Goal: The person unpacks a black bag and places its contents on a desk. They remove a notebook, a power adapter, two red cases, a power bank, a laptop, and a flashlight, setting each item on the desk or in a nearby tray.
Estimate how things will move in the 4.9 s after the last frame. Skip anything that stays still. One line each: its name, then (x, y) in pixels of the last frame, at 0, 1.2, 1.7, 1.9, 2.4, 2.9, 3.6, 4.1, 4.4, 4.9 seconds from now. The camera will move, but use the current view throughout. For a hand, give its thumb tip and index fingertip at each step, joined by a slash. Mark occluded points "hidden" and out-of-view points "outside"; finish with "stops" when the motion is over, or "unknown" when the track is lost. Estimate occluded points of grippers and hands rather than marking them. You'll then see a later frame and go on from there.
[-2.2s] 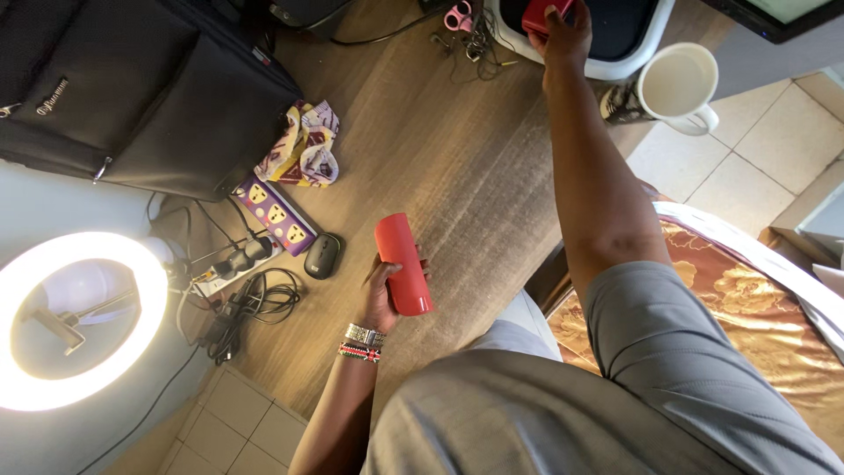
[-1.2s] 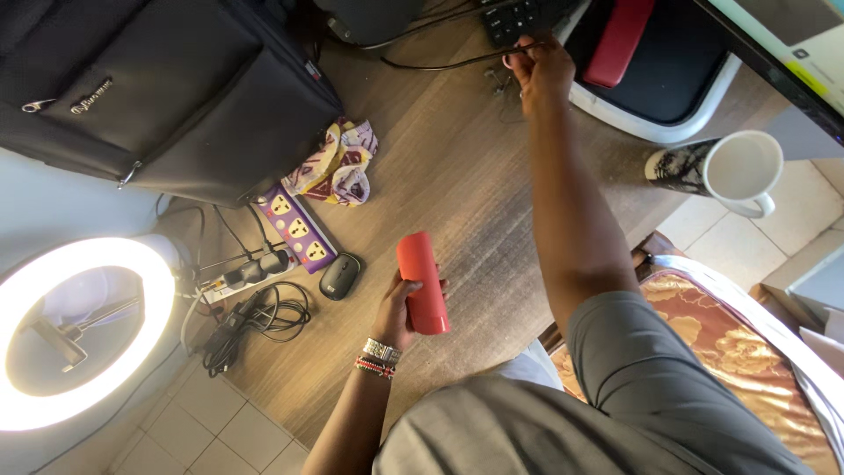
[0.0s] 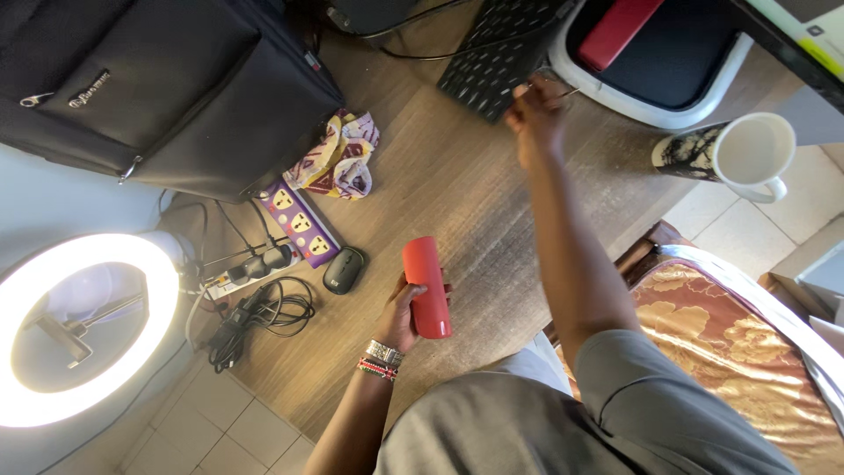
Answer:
bright red rounded case: (427, 288) (414, 286) (404, 248) (440, 237) (668, 75) (659, 34) (662, 36) (655, 71) stops
small black keyboard: (504, 47) (431, 68) (434, 91) stops
left hand: (422, 288)/(427, 261) (415, 282)/(417, 253) (404, 248)/(397, 229) (433, 253)/(429, 229) (476, 306)/(465, 261) (471, 302)/(466, 258) (470, 301)/(466, 258) (434, 336)/(435, 298) (383, 419)/(380, 377) (342, 431)/(339, 388)
right hand: (523, 89)/(527, 77) (446, 130)/(446, 125) (441, 250)/(430, 238) (470, 254)/(458, 234) (630, 98)/(642, 96) (630, 57)/(663, 54) (620, 71)/(679, 46) (444, 353)/(445, 314) (434, 374)/(435, 319) (388, 368)/(409, 317)

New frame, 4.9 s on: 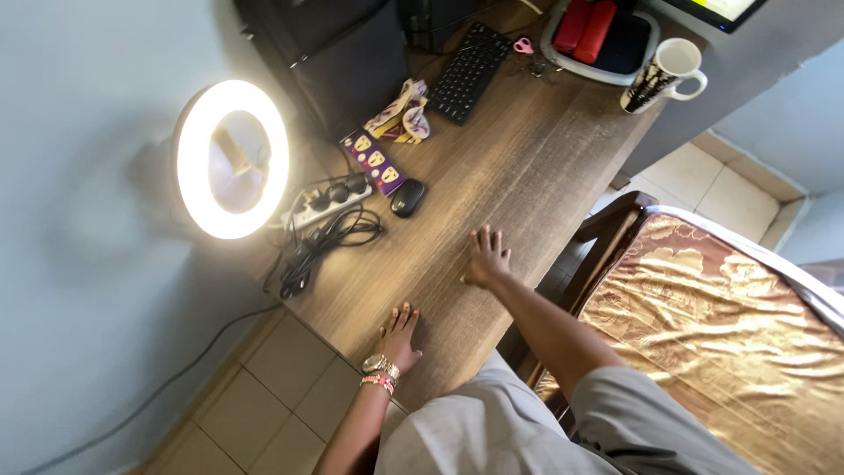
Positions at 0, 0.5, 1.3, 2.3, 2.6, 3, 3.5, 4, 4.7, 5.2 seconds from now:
gray flip-top water bottle: hidden hidden outside outside outside (536, 405) (515, 365) (537, 322) (626, 320) (715, 206)
left hand: (420, 356)/(416, 309) (438, 335)/(445, 298) (467, 355)/(494, 315) (460, 353)/(477, 312) (486, 355)/(486, 322) (473, 366)/(491, 348) (472, 384)/(494, 337) (499, 362)/(497, 316) (494, 340)/(488, 314) (558, 288)/(547, 267)
right hand: (461, 280)/(476, 227) (470, 311)/(477, 272) outside outside outside (568, 473)/(571, 460) (539, 410)/(577, 405) (552, 348)/(575, 299) (634, 326)/(647, 286) (729, 203)/(740, 196)

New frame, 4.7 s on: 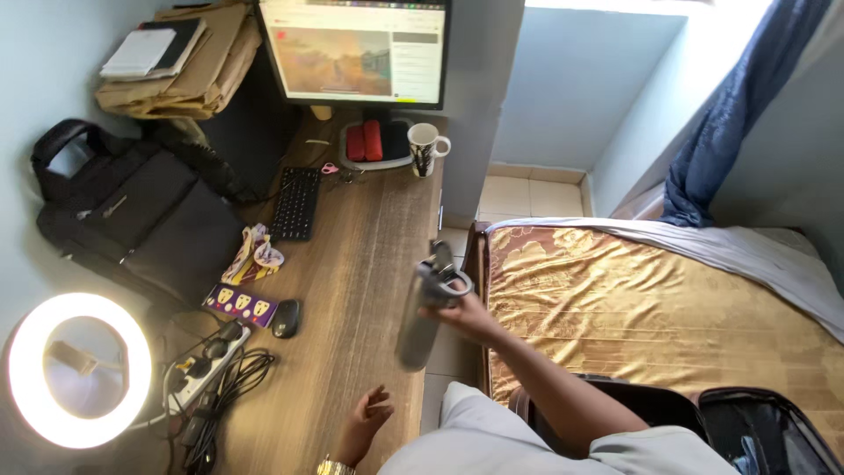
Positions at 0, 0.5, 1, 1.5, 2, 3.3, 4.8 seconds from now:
gray flip-top water bottle: (425, 314) (463, 220) (479, 133) (475, 106) (471, 100) hidden hidden
left hand: (388, 402)/(380, 386) (413, 330)/(403, 321) (425, 280)/(423, 253) (425, 273)/(429, 244) (420, 274)/(428, 245) (360, 341)/(365, 338) (452, 449)/(457, 449)
right hand: (425, 313)/(427, 286) (465, 214)/(473, 208) (478, 135)/(489, 128) (465, 111)/(468, 100) (457, 107)/(464, 92) (356, 371)/(346, 346) outside

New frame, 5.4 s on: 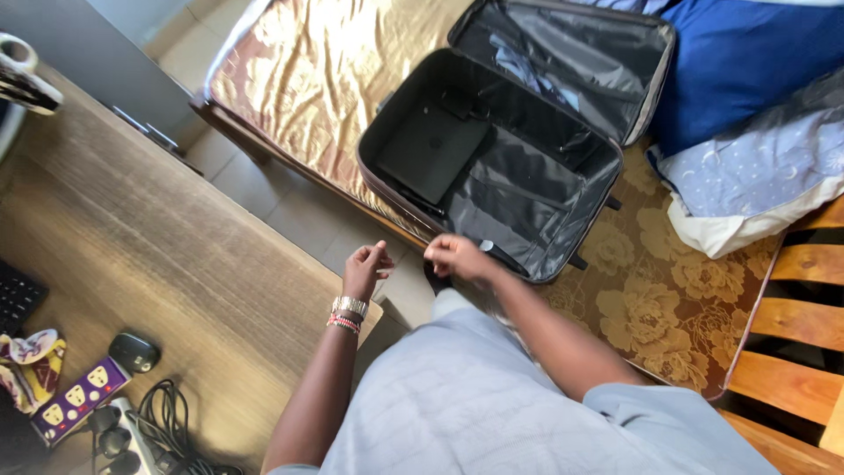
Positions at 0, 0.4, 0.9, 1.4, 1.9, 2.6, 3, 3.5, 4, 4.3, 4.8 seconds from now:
black power bank with short cable: (458, 104) (458, 104) (458, 104) (506, 87) (417, 168) (352, 302) (304, 288) (244, 316) (311, 288) (308, 290) (300, 303)
left hand: (382, 242)/(385, 254) (417, 192)/(422, 213) (449, 166)/(453, 174) (454, 162)/(458, 167) (439, 175)/(403, 129) (333, 336)/(325, 315) (239, 340)/(242, 313) (181, 344)/(176, 328) (271, 268)/(273, 263) (271, 275)/(269, 270) (278, 308)/(270, 305)
right hand: (429, 253)/(429, 256) (492, 142)/(491, 143) (522, 91)/(525, 88) (532, 51)/(524, 54) (448, 127)/(433, 128) (321, 290)/(317, 291) (302, 279)/(288, 304) (295, 291)/(293, 295) (281, 244)/(278, 260) (275, 262)/(286, 278) (301, 286)/(294, 294)

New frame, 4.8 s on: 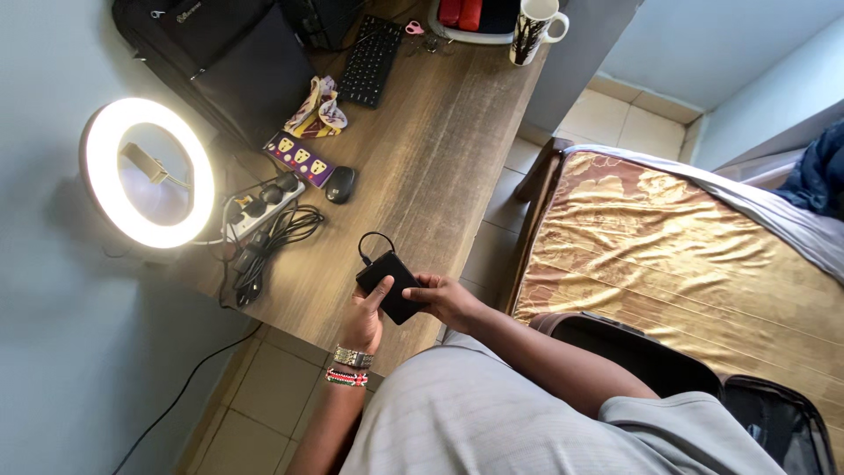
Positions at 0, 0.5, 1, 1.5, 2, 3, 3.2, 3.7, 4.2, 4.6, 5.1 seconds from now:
black power bank with short cable: (393, 288) (415, 155) (469, 34) (491, 8) outside outside outside hidden hidden hidden hidden
left hand: (386, 281)/(386, 269) (401, 186)/(398, 179) (452, 174)/(435, 156) (452, 181)/(447, 145) (451, 179)/(449, 144) (419, 262)/(423, 224) (398, 301)/(401, 258) (387, 336)/(389, 289) (393, 318)/(405, 278) (393, 313)/(411, 269) (399, 306)/(417, 261)
right hand: (408, 291)/(399, 282) (429, 202)/(420, 199) (471, 80)/(470, 84) (487, 49)/(502, 55) (485, 33)/(500, 26) (463, 195)/(462, 163) (439, 259)/(443, 208) (419, 283)/(424, 226) (423, 260)/(422, 234) (423, 343)/(429, 330) (460, 386)/(458, 377)

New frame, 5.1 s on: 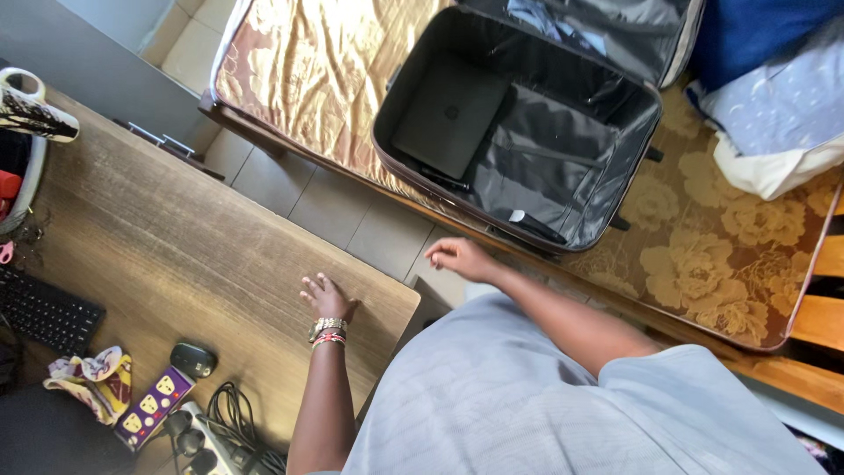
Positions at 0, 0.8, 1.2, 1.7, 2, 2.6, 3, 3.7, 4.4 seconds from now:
black HP laptop: (451, 113) (451, 113) (470, 114) (483, 105) (504, 145) (387, 229) (333, 347) (325, 348) (319, 350)
left hand: (359, 300)/(317, 272) (377, 279)/(337, 256) (375, 282)/(335, 259) (377, 286)/(338, 269) (378, 288)/(340, 273) (314, 354)/(337, 330) (297, 448)/(304, 429) (318, 443)/(322, 425) (316, 432)/(337, 418)
right hand: (434, 258)/(426, 258) (467, 160)/(469, 158) (471, 144)/(466, 156) (495, 131)/(491, 136) (530, 174)/(519, 176) (442, 292)/(431, 281) (361, 377)/(353, 346) (303, 333)/(304, 321) (328, 351)/(310, 318)

